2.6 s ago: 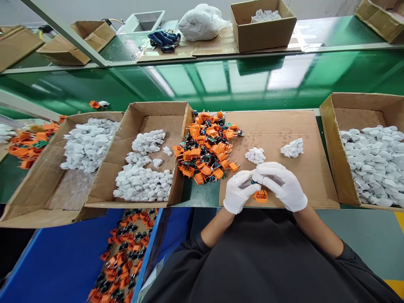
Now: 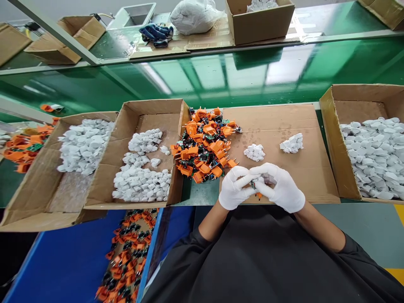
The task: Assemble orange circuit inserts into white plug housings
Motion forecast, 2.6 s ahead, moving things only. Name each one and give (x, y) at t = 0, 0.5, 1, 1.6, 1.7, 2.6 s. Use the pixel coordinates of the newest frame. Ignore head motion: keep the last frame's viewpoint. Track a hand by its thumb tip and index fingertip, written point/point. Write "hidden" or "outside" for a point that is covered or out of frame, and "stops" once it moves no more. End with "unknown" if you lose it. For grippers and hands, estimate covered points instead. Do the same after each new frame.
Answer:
orange circuit insert: (258, 194) (257, 198) (255, 204) (258, 204) (255, 204) (254, 198)
left hand: (260, 185)/(259, 175) (259, 199)/(253, 175) (259, 203)/(252, 188) (260, 202)/(249, 191) (261, 201)/(248, 190) (259, 192)/(252, 185)

